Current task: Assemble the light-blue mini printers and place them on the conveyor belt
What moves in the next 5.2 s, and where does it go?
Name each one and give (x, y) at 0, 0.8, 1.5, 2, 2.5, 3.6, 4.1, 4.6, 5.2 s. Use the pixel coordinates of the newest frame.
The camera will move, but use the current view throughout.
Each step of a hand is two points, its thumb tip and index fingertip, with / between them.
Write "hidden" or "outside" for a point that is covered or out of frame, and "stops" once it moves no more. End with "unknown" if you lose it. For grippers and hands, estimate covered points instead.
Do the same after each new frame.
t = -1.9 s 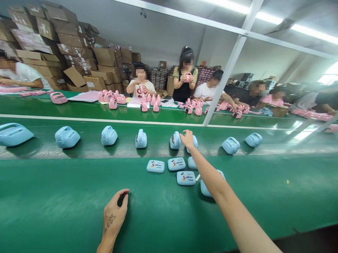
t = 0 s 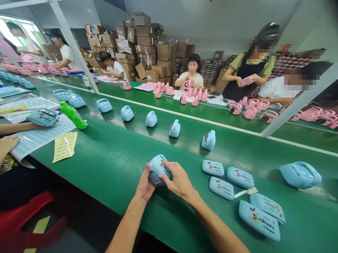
light-blue mini printer body with handle: (157, 172) (157, 176) (157, 178) (157, 177) (163, 178) (162, 178) (160, 188) (157, 180) (156, 184)
light-blue Mickey cover: (162, 167) (160, 173) (162, 177) (161, 177) (160, 176) (156, 177) (160, 196) (161, 182) (161, 186)
left hand: (151, 163)/(155, 161) (155, 165)/(157, 164) (160, 172)/(157, 165) (161, 172)/(157, 164) (158, 171)/(162, 168) (151, 171)/(162, 167) (152, 207)/(155, 173) (158, 177)/(156, 165) (161, 180)/(155, 169)
right hand: (160, 176)/(160, 161) (160, 188)/(159, 170) (161, 198)/(158, 165) (161, 198)/(158, 164) (167, 189)/(162, 162) (175, 176)/(169, 155) (172, 186)/(166, 173) (158, 210)/(155, 168) (162, 206)/(157, 170)

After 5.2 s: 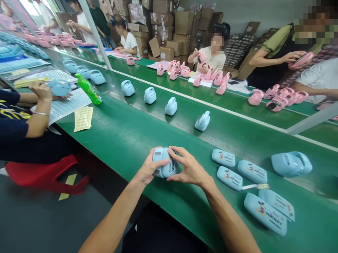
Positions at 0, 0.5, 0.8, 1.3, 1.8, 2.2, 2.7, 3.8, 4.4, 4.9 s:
light-blue mini printer body with handle: (164, 162) (165, 163) (165, 162) (165, 155) (172, 153) (171, 152) (173, 151) (177, 153) (179, 152) (182, 153)
light-blue Mickey cover: (168, 164) (169, 165) (170, 165) (168, 162) (170, 161) (170, 161) (172, 159) (177, 163) (180, 159) (183, 160)
left hand: (169, 159)/(163, 149) (169, 158)/(165, 150) (169, 157)/(164, 150) (166, 167)/(157, 145) (161, 140)/(169, 146) (158, 139)/(165, 147) (164, 141)/(169, 145) (180, 159)/(173, 143) (181, 163)/(174, 146) (180, 164)/(178, 145)
right hand: (167, 182)/(165, 150) (165, 183)/(164, 151) (164, 182)/(163, 150) (173, 158)/(172, 146) (168, 160)/(174, 143) (176, 148)/(177, 140) (188, 142)/(178, 148) (198, 145)/(184, 149) (190, 145)/(188, 139) (178, 162)/(195, 148)

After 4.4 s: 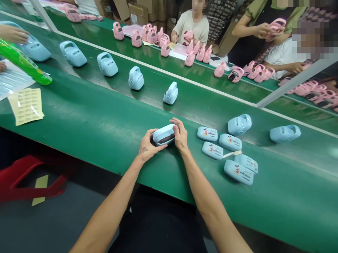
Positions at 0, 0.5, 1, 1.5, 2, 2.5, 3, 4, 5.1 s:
light-blue Mickey cover: (166, 143) (169, 143) (170, 143) (170, 143) (167, 141) (166, 146) (164, 142) (161, 136) (158, 142)
left hand: (167, 146)/(159, 130) (166, 147)/(163, 129) (169, 148)/(164, 131) (167, 148)/(164, 133) (169, 142)/(158, 125) (164, 135)/(158, 127) (163, 125)/(158, 118) (152, 128)/(153, 123) (142, 122)/(155, 127)
right hand: (175, 127)/(173, 121) (164, 145)/(180, 129) (164, 148)/(181, 133) (163, 148)/(181, 134) (168, 147)/(180, 128) (168, 147)/(180, 132) (170, 125)/(169, 124) (169, 129)/(170, 125) (168, 133)/(165, 127)

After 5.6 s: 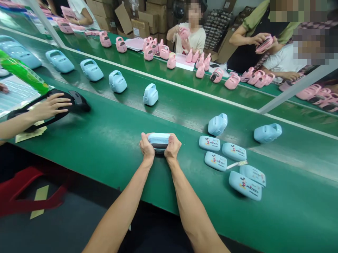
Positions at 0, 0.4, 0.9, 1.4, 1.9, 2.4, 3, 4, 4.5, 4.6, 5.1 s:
light-blue mini printer body with handle: (159, 142) (160, 144) (163, 147) (165, 149) (173, 147) (173, 148) (173, 148) (161, 143) (162, 146) (161, 147) (161, 151)
light-blue Mickey cover: (159, 150) (160, 153) (159, 154) (164, 156) (173, 156) (174, 156) (173, 157) (163, 154) (163, 157) (162, 156) (159, 158)
left hand: (142, 132)/(153, 135) (147, 137)/(154, 138) (148, 135)/(159, 140) (150, 136)/(158, 143) (177, 158)/(170, 140) (176, 161)/(170, 141) (163, 140)/(168, 142) (160, 149)/(151, 135) (163, 161)/(156, 137) (161, 160)/(156, 138) (166, 161)/(156, 144)
right hand: (171, 134)/(164, 137) (182, 135)/(166, 135) (180, 133)/(166, 134) (185, 135)/(168, 136) (190, 138)/(173, 141) (190, 136)/(175, 141) (191, 141)/(175, 142) (169, 159)/(167, 130) (169, 162)/(166, 133) (166, 162)/(164, 136) (177, 134)/(160, 140)

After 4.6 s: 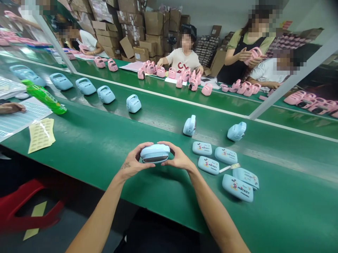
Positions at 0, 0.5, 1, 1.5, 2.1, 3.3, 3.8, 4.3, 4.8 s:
light-blue mini printer body with handle: (155, 153) (156, 159) (156, 157) (141, 159) (143, 158) (160, 159) (158, 161) (159, 159) (165, 152)
light-blue Mickey cover: (156, 162) (153, 163) (150, 165) (148, 167) (150, 166) hidden hidden hidden hidden
left hand: (155, 165)/(151, 145) (161, 167)/(152, 151) (161, 167)/(156, 150) (138, 170)/(138, 152) (142, 173)/(140, 156) (165, 166)/(160, 151) (163, 167)/(159, 151) (164, 167)/(160, 153) (163, 163)/(156, 143)
right hand: (160, 167)/(158, 144) (170, 141)/(156, 148) (167, 141)/(155, 148) (148, 166)/(147, 145) (148, 171)/(148, 146) (166, 160)/(162, 146) (164, 165)/(168, 148) (165, 166)/(170, 151) (183, 140)/(169, 146)

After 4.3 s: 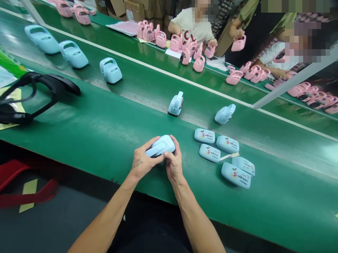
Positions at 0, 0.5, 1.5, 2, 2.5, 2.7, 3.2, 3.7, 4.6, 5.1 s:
light-blue mini printer body with handle: (161, 147) (173, 141) (172, 142) (184, 130) (187, 98) (188, 89) stops
light-blue mini printer body with handle: (176, 104) (176, 104) (176, 104) (176, 104) (176, 104) (176, 104) (156, 93) (146, 133) (153, 126) (153, 130)
light-blue Mickey cover: (210, 153) (210, 153) (210, 153) (210, 153) (210, 153) (210, 153) (210, 153) (210, 153) (208, 147) (216, 142)
left hand: (164, 155)/(159, 139) (163, 150)/(155, 128) (166, 149)/(162, 131) (151, 145)/(147, 130) (147, 146)/(150, 143) (148, 146)/(150, 143) (147, 143)/(148, 140) (126, 128)/(142, 128) (130, 126)/(139, 124) (131, 126)/(142, 123)
right hand: (165, 153)/(170, 137) (186, 126)/(169, 132) (193, 123)/(177, 124) (177, 119)/(178, 121) unknown

